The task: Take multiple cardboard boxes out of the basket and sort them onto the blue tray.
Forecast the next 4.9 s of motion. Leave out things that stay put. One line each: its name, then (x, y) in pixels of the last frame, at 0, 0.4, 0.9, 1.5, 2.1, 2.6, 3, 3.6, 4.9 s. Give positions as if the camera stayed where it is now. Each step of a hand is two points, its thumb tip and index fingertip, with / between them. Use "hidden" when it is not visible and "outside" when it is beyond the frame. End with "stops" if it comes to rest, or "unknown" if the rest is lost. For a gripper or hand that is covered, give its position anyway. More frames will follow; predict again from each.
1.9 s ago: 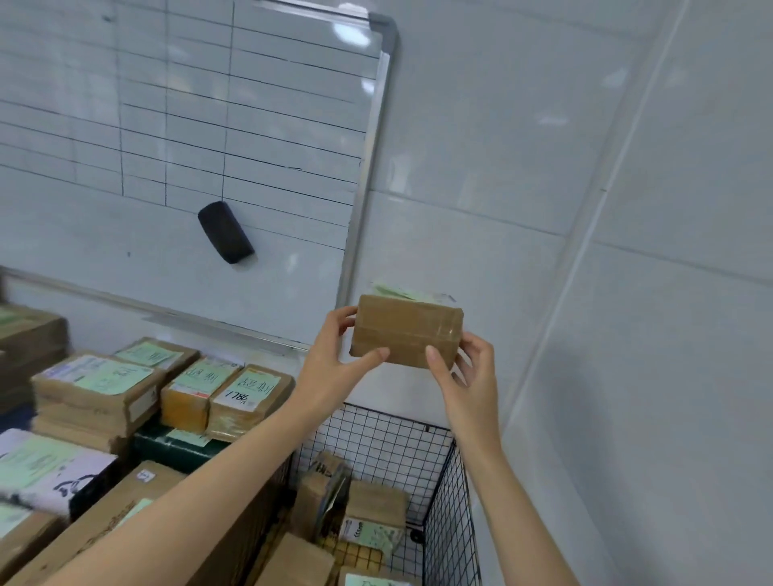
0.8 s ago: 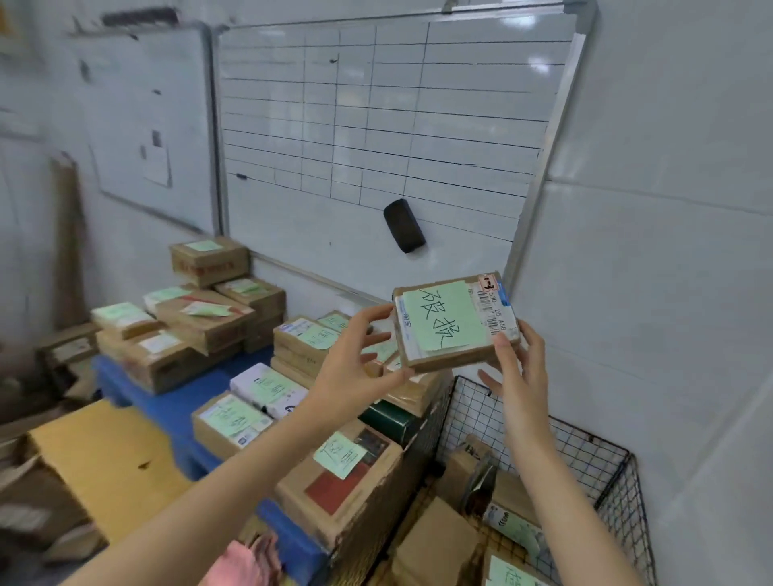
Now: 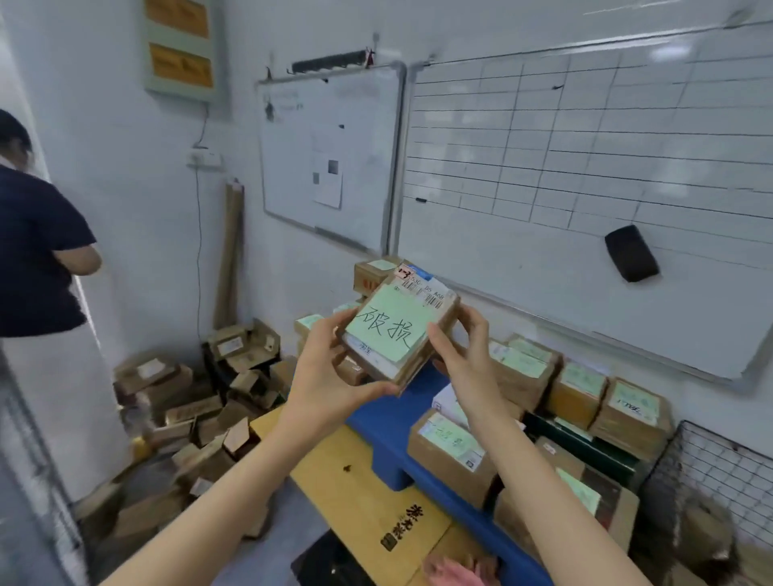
small cardboard box with green 破损 note and red-blue label: (401, 324) (297, 306) (320, 248) (382, 248) (400, 276) (396, 271) (397, 273) (395, 271) hidden
left hand: (405, 392)/(360, 313) (311, 356)/(270, 300) (323, 282)/(300, 248) (377, 271)/(372, 249) (374, 266)/(382, 253) (375, 263)/(384, 254) (377, 270)/(386, 260) (429, 286)/(444, 280) outside
right hand: (426, 325)/(448, 305) (317, 322)/(346, 280) (329, 269)/(356, 241) (393, 268)/(414, 250) (415, 286)/(435, 280) (403, 288)/(426, 277) (398, 294)/(422, 281) (457, 301)/(482, 292) unknown

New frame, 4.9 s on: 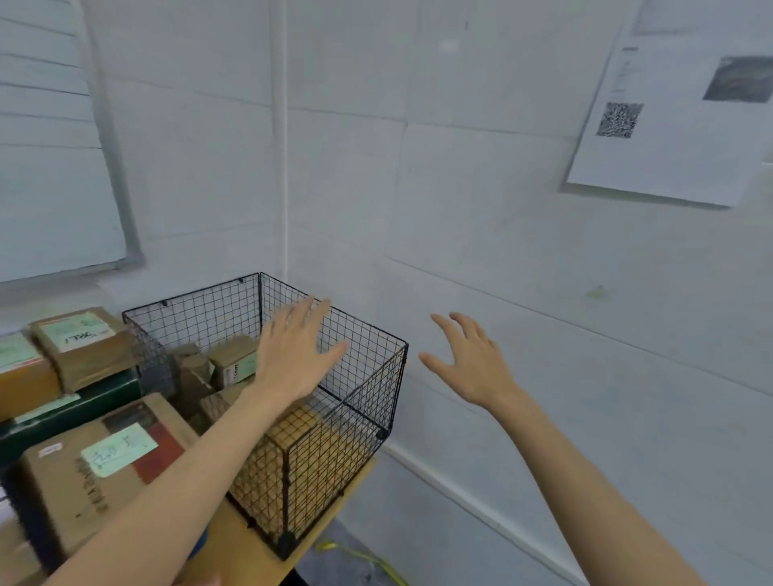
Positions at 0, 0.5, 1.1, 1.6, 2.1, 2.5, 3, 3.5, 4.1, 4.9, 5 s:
taped cardboard box with green 破损 note and QR label: (222, 404) (222, 404) (222, 404) (222, 404) (241, 396) (244, 396) (247, 343) (250, 241) (232, 209) (249, 197) (255, 199)
left hand: (349, 334)/(326, 292) (324, 286)/(301, 261) (272, 299)/(245, 283) (257, 343)/(227, 334) (247, 410)/(212, 404) (249, 420)/(213, 407) (254, 363)/(210, 351) (245, 268)/(202, 233) (237, 245)/(193, 217) (259, 235)/(204, 190) (262, 239)/(210, 194)
right hand: (421, 349)/(435, 312) (380, 294)/(384, 268) (288, 306)/(284, 281) (270, 348)/(264, 325) (255, 416)/(240, 389) (262, 418)/(240, 388) (261, 369)/(245, 331) (249, 260)/(264, 221) (247, 228)/(250, 205) (256, 216)/(258, 189) (269, 212)/(270, 188)

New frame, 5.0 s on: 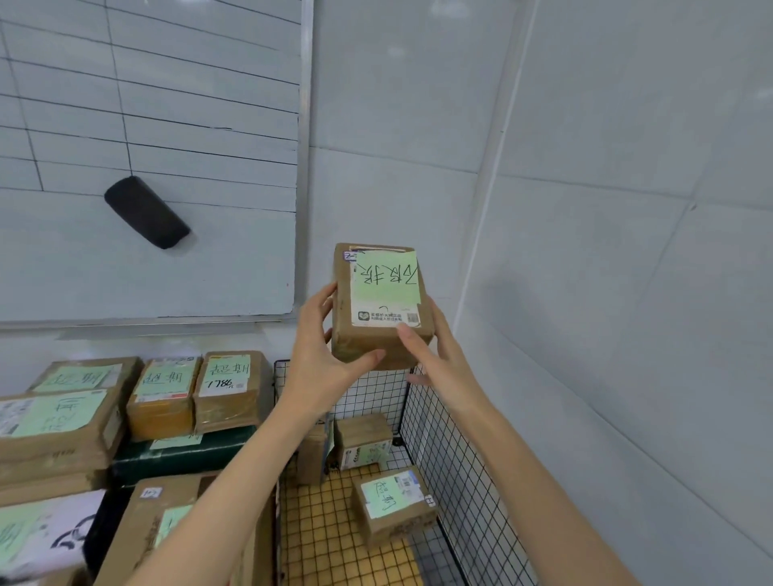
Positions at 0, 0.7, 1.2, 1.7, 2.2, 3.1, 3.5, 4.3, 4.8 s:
taped cardboard box with green 破损 note and QR label: (382, 304) (460, 372) (458, 457) outside outside hidden outside outside outside
left hand: (386, 354)/(342, 281) (407, 398)/(375, 302) (391, 487)/(337, 398) outside/(218, 503) outside unknown
right hand: (399, 323)/(419, 284) (507, 389)/(504, 338) (533, 431)/(516, 371) (471, 539)/(468, 401) (292, 514)/(300, 390) outside outside outside outside

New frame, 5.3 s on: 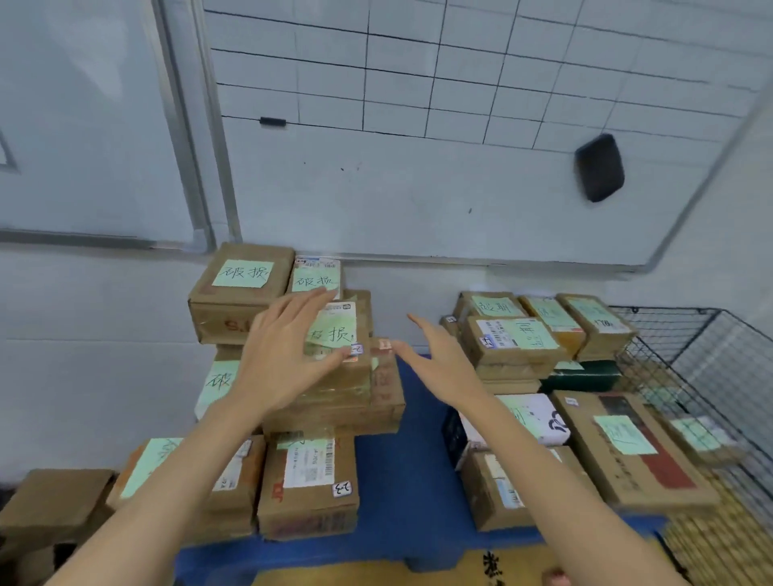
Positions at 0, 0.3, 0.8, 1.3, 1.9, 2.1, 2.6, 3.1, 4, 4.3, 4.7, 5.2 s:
flat cardboard box with green 超期 note and 1-1 sticker: (703, 440) (703, 440) (703, 440) (703, 440) (703, 440) (703, 440) (703, 440) (697, 441) (694, 416) (734, 364) outside outside
left hand: (350, 342)/(335, 288) (476, 348)/(462, 299) outside outside outside outside (772, 411)/(739, 371) (719, 456)/(681, 416) (728, 440)/(681, 402) (766, 392)/(723, 351) outside outside
right hand: (395, 337)/(409, 307) (524, 355)/(541, 320) outside outside outside outside outside (731, 468)/(717, 427) (731, 443)/(725, 396) outside outside outside

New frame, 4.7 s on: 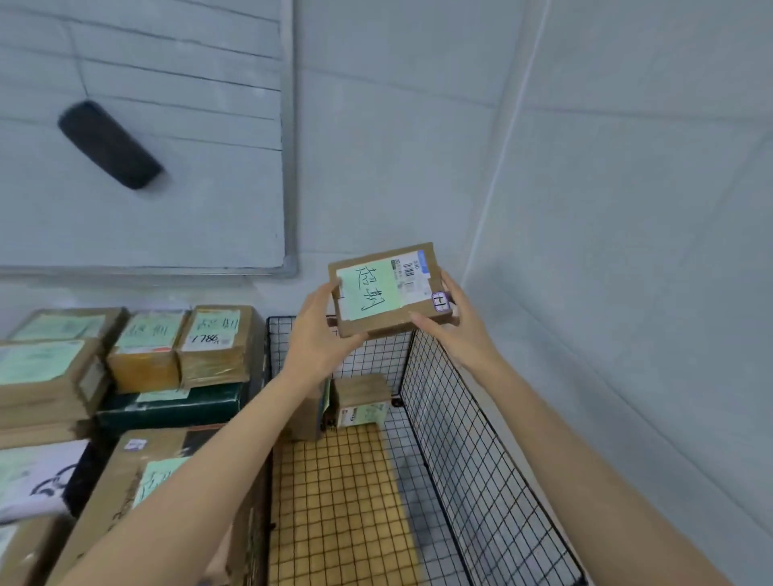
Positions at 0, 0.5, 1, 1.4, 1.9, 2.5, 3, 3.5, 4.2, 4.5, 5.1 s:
flat cardboard box with green 超期 note and 1-1 sticker: (389, 290) (408, 286) (455, 313) (420, 357) (78, 547) outside (79, 386) (158, 472) (190, 453) (189, 443) (195, 435)
left hand: (368, 331)/(339, 279) (356, 350)/(340, 277) (428, 388)/(398, 293) (408, 486)/(347, 365) outside outside outside (108, 526)/(107, 462) (151, 493)/(146, 444) (144, 482)/(152, 437) (202, 426)/(182, 384)
right hand: (405, 313)/(436, 266) (457, 287)/(466, 259) (522, 302)/(559, 264) (485, 368)/(522, 300) outside/(209, 469) (20, 508)/(62, 362) (104, 434)/(152, 344) (184, 426)/(207, 370) (230, 425)/(251, 369) (261, 423)/(281, 369) (350, 428)/(354, 377)

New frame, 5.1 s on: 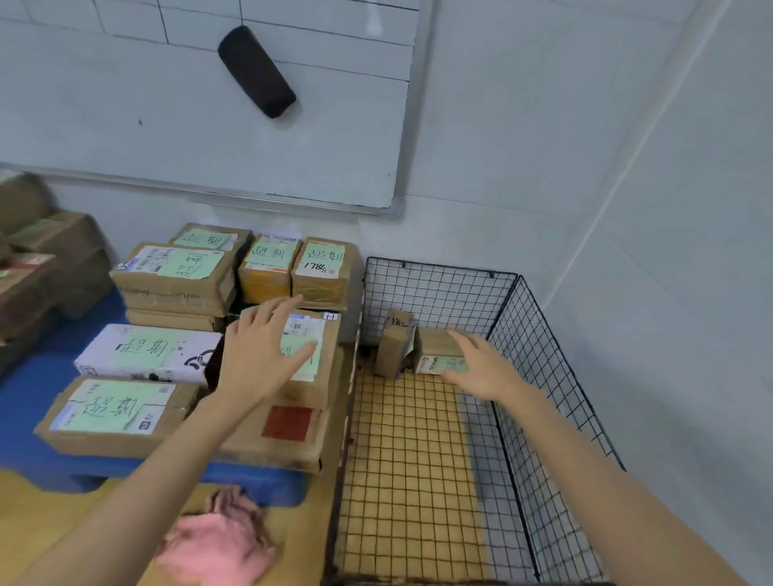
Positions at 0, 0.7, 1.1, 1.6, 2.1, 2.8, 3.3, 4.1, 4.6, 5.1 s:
narrow cardboard box with black print and green 超期 note: (395, 343) (395, 343) (395, 343) (394, 338) (393, 340) (431, 286) (472, 227) (496, 209) (504, 216) (512, 191)
left hand: (313, 339)/(298, 301) (439, 340)/(422, 301) (416, 352)/(401, 317) (396, 349)/(389, 319) (398, 348)/(390, 321) (437, 300)/(429, 261) (473, 243)/(471, 197) (504, 231)/(494, 172) (513, 240)/(517, 185) (516, 241)/(518, 199)
right hand: (437, 374)/(446, 327) (451, 364)/(457, 327) (434, 356)/(438, 326) (406, 355)/(406, 328) (406, 357)/(403, 329) (438, 304)/(451, 268) (476, 249)/(507, 212) (527, 260)/(553, 183) (538, 266)/(555, 199) (566, 213)/(582, 205)

